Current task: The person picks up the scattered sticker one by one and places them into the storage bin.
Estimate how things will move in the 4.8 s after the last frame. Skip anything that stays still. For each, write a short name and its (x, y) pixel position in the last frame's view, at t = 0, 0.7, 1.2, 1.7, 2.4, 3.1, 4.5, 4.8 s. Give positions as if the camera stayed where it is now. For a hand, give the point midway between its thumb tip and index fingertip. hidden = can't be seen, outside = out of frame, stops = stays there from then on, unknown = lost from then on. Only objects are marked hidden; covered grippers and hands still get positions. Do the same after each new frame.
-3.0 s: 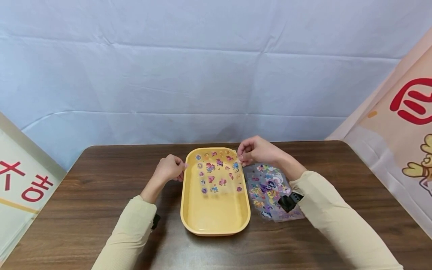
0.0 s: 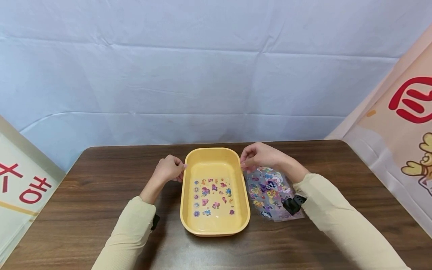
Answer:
right hand: (246, 165) (268, 165) (279, 168) (283, 170) (284, 172) (283, 173) (285, 177) (285, 177)

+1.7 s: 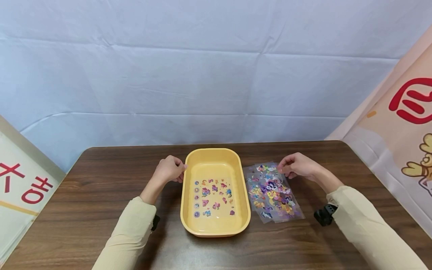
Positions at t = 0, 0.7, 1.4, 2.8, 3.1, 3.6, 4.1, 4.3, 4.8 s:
right hand: (284, 170) (285, 172) (284, 174) (285, 178) stops

